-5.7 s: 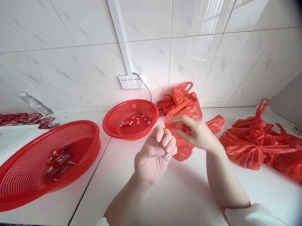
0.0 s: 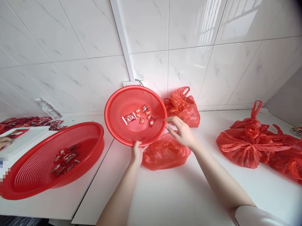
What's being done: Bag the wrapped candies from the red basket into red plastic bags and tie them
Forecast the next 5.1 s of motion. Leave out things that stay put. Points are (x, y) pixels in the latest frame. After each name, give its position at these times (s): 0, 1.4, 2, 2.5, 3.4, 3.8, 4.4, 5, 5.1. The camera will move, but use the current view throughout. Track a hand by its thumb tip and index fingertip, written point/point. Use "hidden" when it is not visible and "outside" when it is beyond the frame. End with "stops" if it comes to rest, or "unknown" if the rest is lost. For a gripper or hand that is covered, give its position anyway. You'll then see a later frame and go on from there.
round red plastic basket: (135, 116) (149, 116) (151, 117) (144, 115) (149, 113) (146, 113) (150, 112) (155, 112) (154, 111)
bunch of wrapped candies: (139, 116) (158, 135) (164, 137) (160, 131) (165, 133) (163, 132) (164, 132) (164, 150) (168, 157)
left hand: (141, 142)/(139, 144) (150, 146)/(153, 141) (149, 145)/(151, 143) (145, 144)/(146, 142) (149, 145)/(152, 143) (148, 145)/(151, 140) (152, 146)/(155, 140) stops
right hand: (168, 128)/(165, 122) (167, 138)/(163, 138) (169, 138)/(167, 141) (171, 136)/(169, 138) (164, 145)/(155, 143) (163, 146)/(159, 141) (163, 137)/(160, 139) (162, 148)/(157, 143) (164, 148)/(161, 147)

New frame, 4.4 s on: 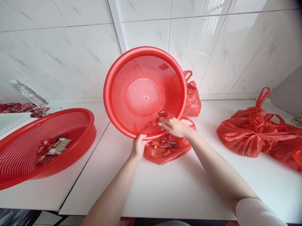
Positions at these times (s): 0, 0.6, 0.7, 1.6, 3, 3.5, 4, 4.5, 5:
red plastic bag: (167, 148) (167, 148) (167, 148) (167, 148) (167, 148) (167, 148) (167, 148) (170, 145) (167, 125)
round red plastic basket: (145, 94) (152, 93) (150, 93) (166, 61) outside (34, 154) (21, 158) stops
round red plastic basket: (45, 147) (45, 147) (45, 147) hidden hidden hidden (138, 109) stops
bunch of wrapped candies: (161, 119) (161, 138) (165, 146) (165, 146) (165, 146) (165, 146) (165, 146) (165, 146) hidden
right hand: (160, 124)/(157, 127) (159, 136)/(153, 132) (161, 136)/(158, 136) (184, 105)/(191, 97) (96, 178)/(97, 160) (81, 161)/(86, 142) (137, 140)/(131, 137) (185, 123)/(187, 125) (202, 100)/(198, 84)

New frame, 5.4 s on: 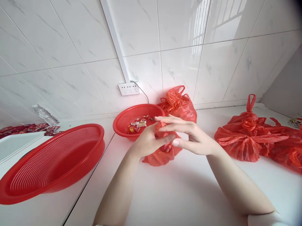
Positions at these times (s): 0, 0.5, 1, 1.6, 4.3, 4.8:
red plastic bag: (162, 149) (165, 149) (157, 143) (162, 155) (172, 153) (202, 133)
left hand: (173, 135)/(174, 125) (158, 117)/(165, 122) (158, 122)/(161, 131) (157, 122)/(166, 120) (142, 134)/(140, 131) (140, 133)/(137, 130)
right hand: (172, 140)/(159, 131) (173, 121)/(171, 118) (167, 133)/(168, 135) (171, 120)/(169, 114) (169, 147)/(164, 126) (205, 126)/(201, 125)

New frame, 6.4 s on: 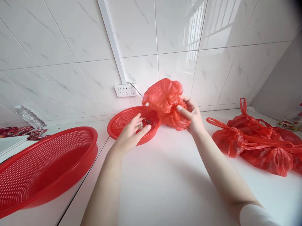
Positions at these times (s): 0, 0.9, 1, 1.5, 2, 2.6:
red plastic bag: (164, 97) (154, 128) (156, 130) (157, 135) (152, 141) (159, 147)
left hand: (150, 126)/(144, 114) (144, 125)/(150, 113) (150, 129)/(153, 111) (127, 130)/(126, 131) (165, 151)/(166, 158) unknown
right hand: (177, 106)/(177, 96) (171, 129)/(168, 131) (161, 139)/(158, 143) (173, 157)/(173, 154) (180, 146)/(179, 151) (176, 149)/(176, 151)

